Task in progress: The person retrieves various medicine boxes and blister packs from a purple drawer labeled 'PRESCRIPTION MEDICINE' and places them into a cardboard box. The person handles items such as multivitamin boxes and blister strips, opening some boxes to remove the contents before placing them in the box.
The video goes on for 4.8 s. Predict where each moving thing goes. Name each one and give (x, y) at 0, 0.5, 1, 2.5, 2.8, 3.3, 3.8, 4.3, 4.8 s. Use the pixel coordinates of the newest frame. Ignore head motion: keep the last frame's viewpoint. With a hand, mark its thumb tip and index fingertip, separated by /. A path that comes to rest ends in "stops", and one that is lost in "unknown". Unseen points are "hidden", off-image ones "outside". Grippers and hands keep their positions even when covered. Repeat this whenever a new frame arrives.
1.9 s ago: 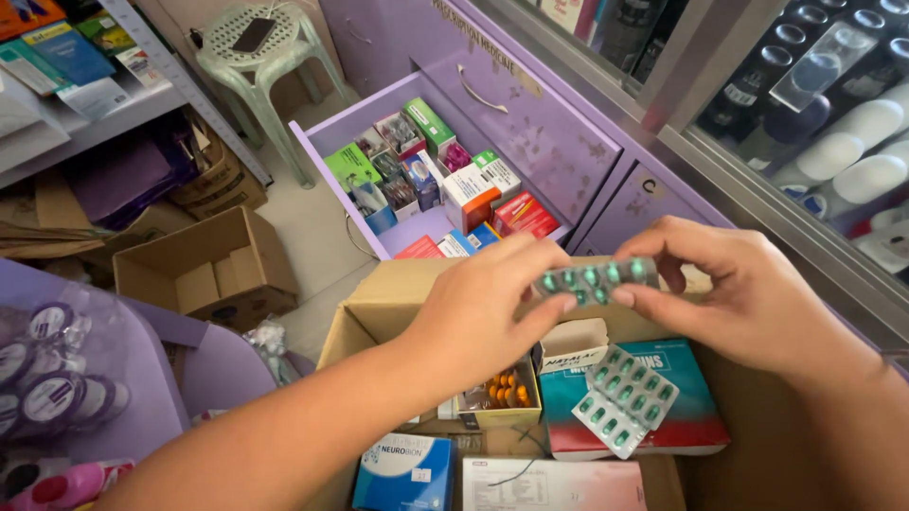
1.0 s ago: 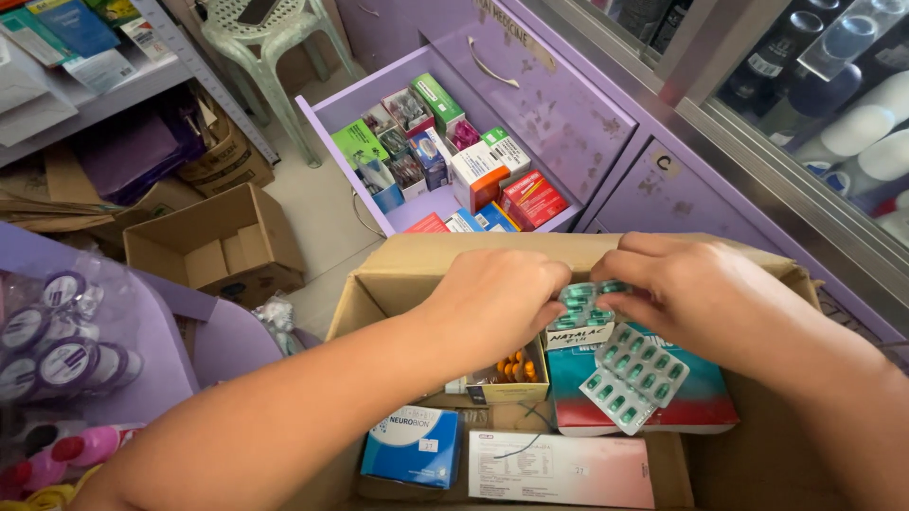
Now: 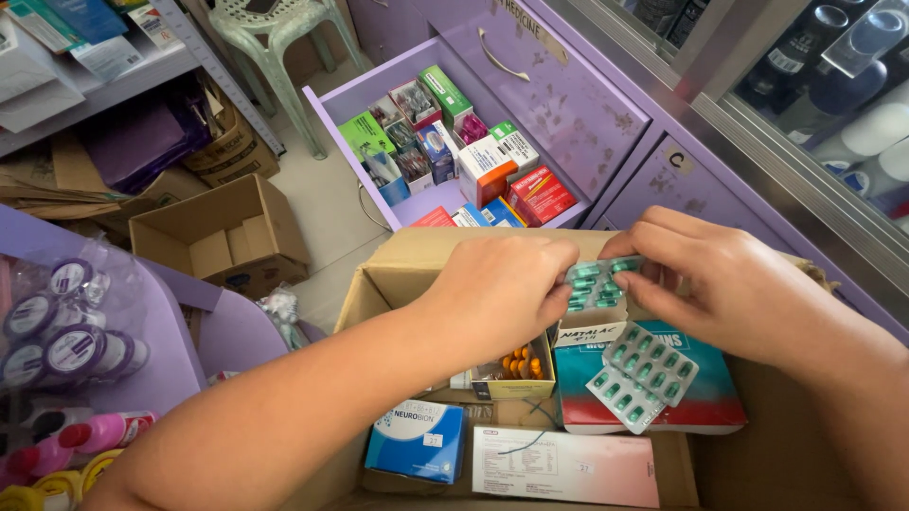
blister pack of green capsules: (598, 285) (597, 288) (590, 302) (590, 307) (590, 307) (590, 307) (590, 307) (590, 307) hidden
blister pack of green capsules: (652, 363) (652, 363) (652, 363) (648, 350) (650, 352) (683, 328) (647, 263) (645, 240) (680, 242)
left hand: (565, 290)/(547, 283) (565, 291)/(552, 283) (562, 297)/(567, 279) (562, 396)/(611, 361) (568, 395)/(614, 360) (631, 346)/(659, 314) (599, 271)/(608, 196) (590, 239)/(611, 203) (630, 297)/(651, 208)
right hand: (630, 289)/(609, 255) (622, 296)/(609, 264) (606, 312)/(604, 281) (670, 411)/(698, 358) (680, 409)/(696, 364) (719, 327)/(710, 303) (674, 282)/(649, 255) (656, 276)/(646, 249) (677, 249)/(717, 213)

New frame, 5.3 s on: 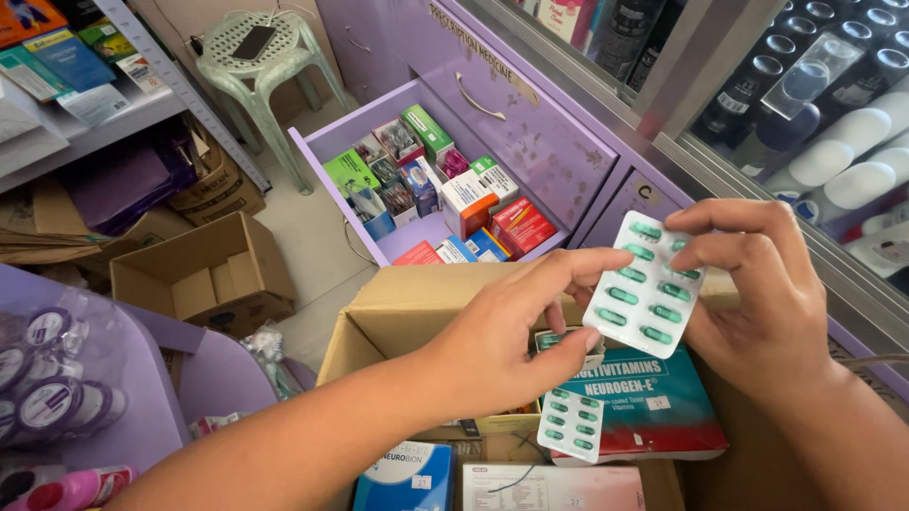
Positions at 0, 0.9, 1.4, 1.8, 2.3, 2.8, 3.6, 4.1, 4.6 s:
blister pack of green capsules: (646, 284) (602, 287) (577, 334) (572, 343) (568, 338) (570, 336) (573, 350) hidden hidden
left hand: (591, 339)/(624, 254) (552, 329)/(557, 281) (547, 345)/(545, 308) (540, 339)/(547, 316) (537, 351)/(537, 315) (530, 338)/(535, 305) (536, 348)/(546, 330) (544, 371)/(554, 367) (524, 441)/(524, 402)
right hand: (650, 282)/(686, 251) (639, 294)/(636, 245) (601, 343)/(589, 299) (586, 356)/(581, 319) (584, 345)/(576, 302) (582, 342)/(583, 302) (594, 358)/(566, 326) (592, 388)/(598, 368) (596, 473)/(601, 395)

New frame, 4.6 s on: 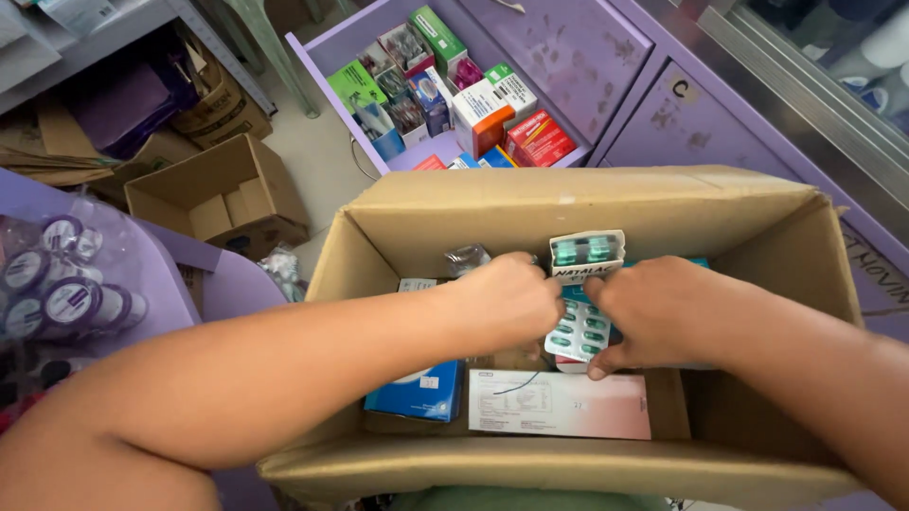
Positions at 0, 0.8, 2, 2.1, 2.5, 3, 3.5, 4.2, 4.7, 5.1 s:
shorter blister pack of green capsules: (578, 332) (586, 335) (608, 189) (606, 188) (608, 186) (607, 182) (580, 217) (610, 171) (630, 177) (581, 224)
left hand: (529, 354)/(530, 317) (524, 349)/(519, 319) (576, 188)/(575, 138) (573, 189)/(572, 139) (576, 193)/(570, 139) (575, 186)/(573, 132) (577, 211)/(623, 177) (559, 143)/(601, 205) (577, 182)/(607, 157) (570, 254)/(560, 212)
right hand: (599, 382)/(611, 309) (617, 373)/(609, 310) (646, 210)/(671, 169) (643, 208)/(674, 163) (647, 206)/(669, 164) (646, 204)/(668, 160) (621, 219)/(620, 167) (646, 179)/(670, 163) (671, 181)/(674, 155) (616, 245)/(611, 209)

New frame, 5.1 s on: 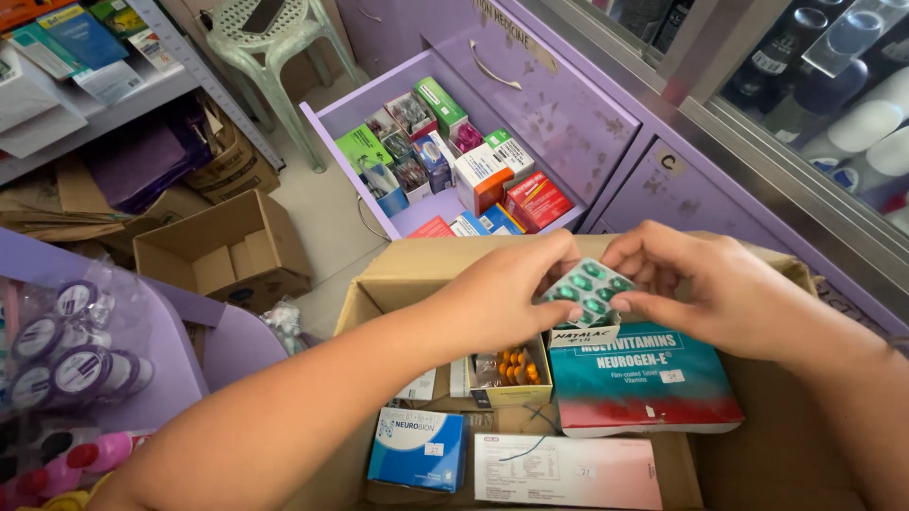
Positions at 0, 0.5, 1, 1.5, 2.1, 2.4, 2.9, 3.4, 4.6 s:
shorter blister pack of green capsules: (588, 291) (594, 310) (579, 313) (576, 319) hidden hidden hidden hidden hidden
small white open box labeled Natalac: (584, 331) (584, 331) (580, 329) (579, 331) (580, 329) (578, 328) (585, 330) (589, 323) (425, 86)
left hand: (577, 317)/(567, 276) (559, 333)/(564, 300) (550, 330)/(555, 297) (552, 338)/(555, 318) (529, 355)/(534, 349) (523, 357)/(537, 346) (536, 336)/(548, 323) (566, 343)/(570, 290) (421, 118)/(414, 87)
right hand: (621, 308)/(615, 274) (618, 322)/(612, 288) (614, 326)/(579, 293) (615, 330)/(602, 310) (618, 337)/(608, 328) (621, 343)/(620, 334) (627, 340)/(623, 321) (625, 340)/(626, 315) (449, 100)/(450, 71)

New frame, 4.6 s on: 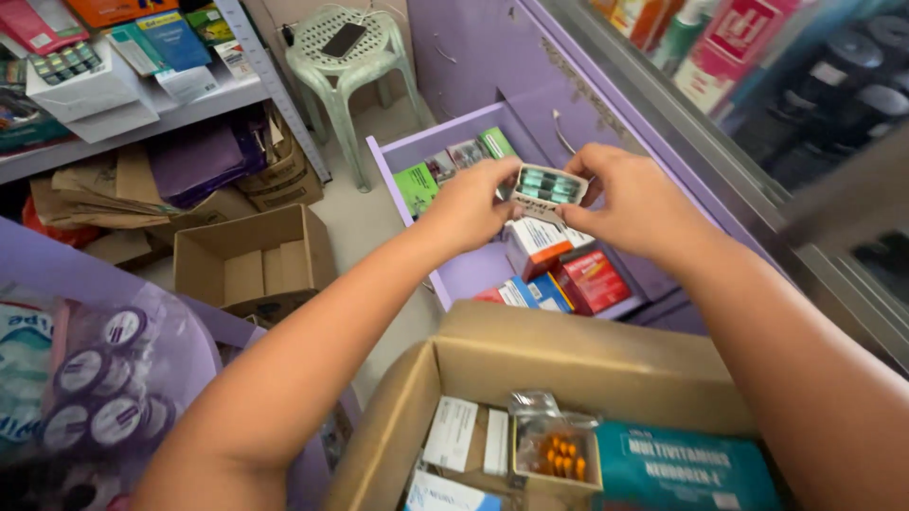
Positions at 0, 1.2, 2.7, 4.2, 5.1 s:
small white open box labeled Natalac: (547, 196) (493, 185) (521, 183) stops
left hand: (521, 212)/(522, 179) (478, 196)/(470, 185) (509, 217)/(509, 217) (503, 217)/(504, 214) (504, 214)/(504, 210)
right hand: (564, 209)/(571, 177) (508, 178)/(510, 167) (535, 178)/(533, 181) (541, 189)/(537, 189) (535, 197)/(531, 189)

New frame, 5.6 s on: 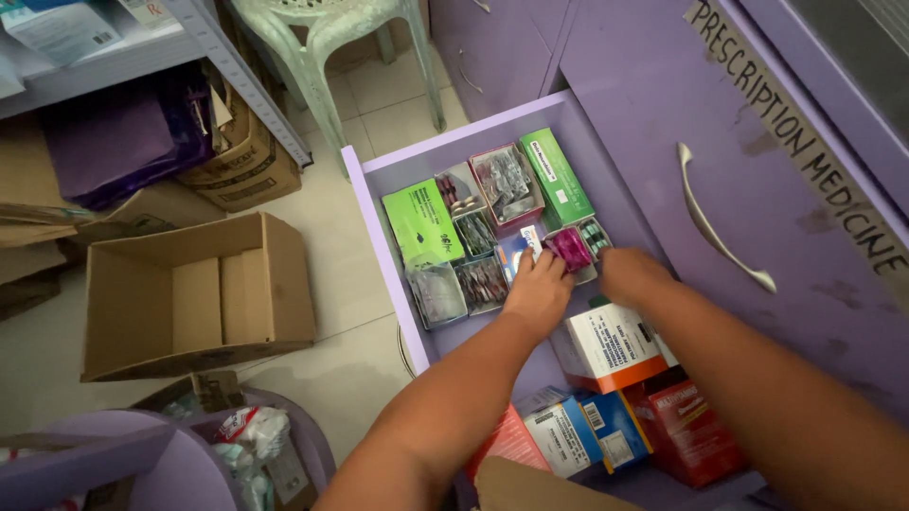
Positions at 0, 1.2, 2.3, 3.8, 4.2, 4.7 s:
small white open box labeled Natalac: (592, 238) (558, 246) (567, 257) (563, 262) (559, 260) (553, 259)
small open box of magenta blister packs: (570, 253) (580, 265) (589, 244) (586, 241) (586, 241) (580, 248)
left hand: (563, 292)/(565, 283) (576, 268)/(540, 217) (589, 283)/(553, 229) (569, 296)/(544, 244) (568, 299)/(540, 246) (562, 308)/(547, 259)
right hand: (609, 276)/(602, 262) (601, 275)/(604, 269) (600, 295)/(605, 288) (591, 276)/(580, 263) (584, 280)/(574, 268) (583, 273)/(586, 274)

